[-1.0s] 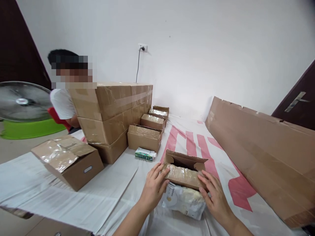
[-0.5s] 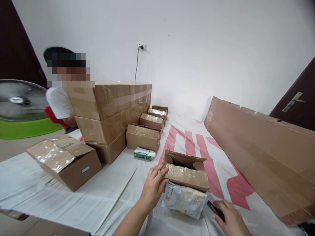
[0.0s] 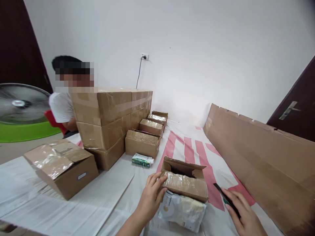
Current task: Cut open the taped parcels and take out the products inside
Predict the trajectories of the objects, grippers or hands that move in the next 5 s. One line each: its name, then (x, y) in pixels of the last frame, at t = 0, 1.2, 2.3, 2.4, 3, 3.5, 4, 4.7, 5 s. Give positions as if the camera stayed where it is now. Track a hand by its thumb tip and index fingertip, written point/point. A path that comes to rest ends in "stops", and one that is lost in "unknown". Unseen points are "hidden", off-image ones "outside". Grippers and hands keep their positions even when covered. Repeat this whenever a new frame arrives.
black and green utility knife: (227, 200) (194, 198) (194, 199) (194, 198) (197, 198) (202, 190) (198, 182) (208, 180) (204, 191)
right hand: (227, 206)/(223, 190) (200, 206)/(190, 193) (197, 207)/(188, 191) (197, 207)/(188, 191) (199, 207)/(190, 192) (206, 195)/(195, 185) (199, 188)/(192, 178) (205, 181)/(202, 170) (201, 194)/(197, 184)

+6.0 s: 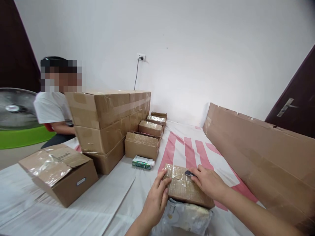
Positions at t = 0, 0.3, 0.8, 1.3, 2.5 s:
black and green utility knife: (192, 175) (188, 177) (187, 178) (185, 179) (189, 173)

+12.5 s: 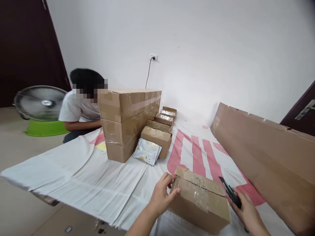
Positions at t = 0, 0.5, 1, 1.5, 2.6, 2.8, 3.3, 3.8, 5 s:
black and green utility knife: (231, 193) (193, 176) (210, 189) (248, 203) outside stops
taped cardboard box with white label: (199, 200) (201, 203) (200, 201) (201, 201) (194, 205) (191, 200) (195, 205) (200, 212) (183, 183)
colorful cartoon-printed packet: hidden hidden hidden hidden (186, 205) (186, 205) (191, 207) (189, 199) hidden
left hand: (180, 188)/(179, 180) (179, 186)/(179, 184) (177, 185)/(179, 183) (180, 188)/(181, 185) (174, 191)/(175, 177) (172, 188)/(173, 171) (173, 201)/(174, 171) (173, 228)/(173, 173) (162, 196)/(164, 190)
right hand: (232, 199)/(232, 189) (203, 181)/(192, 171) (224, 189)/(210, 186) (243, 203)/(238, 194) (229, 233)/(218, 221) (232, 218)/(218, 207) (199, 224)/(195, 207) (203, 202)/(201, 205) unknown

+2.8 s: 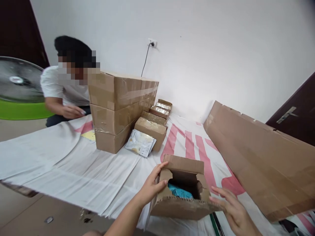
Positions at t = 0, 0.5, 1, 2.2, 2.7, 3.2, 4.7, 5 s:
taped cardboard box with white label: (183, 190) (187, 194) (191, 201) (176, 174) (176, 174) (176, 174) (177, 168) (180, 166)
colorful cartoon-printed packet: (180, 192) (185, 197) (183, 189) hidden hidden (211, 149) (193, 208) (193, 208)
left hand: (166, 179)/(168, 163) (167, 191)/(168, 163) (165, 216)/(167, 165) (156, 187)/(157, 181) (180, 173)/(180, 166) (206, 132)/(197, 136) (164, 192)/(163, 184) (174, 164)/(177, 162)
right hand: (219, 205)/(208, 196) (190, 212)/(187, 197) (195, 192)/(193, 195) unknown

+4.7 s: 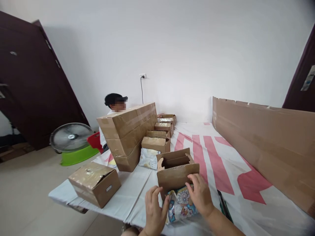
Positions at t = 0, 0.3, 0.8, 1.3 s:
left hand: (165, 194)/(163, 188) (168, 168)/(171, 166) (171, 172)/(173, 172) (171, 171)/(172, 171)
right hand: (189, 180)/(187, 178) (186, 174)/(181, 174) (191, 160)/(187, 161) (184, 177)/(180, 179)

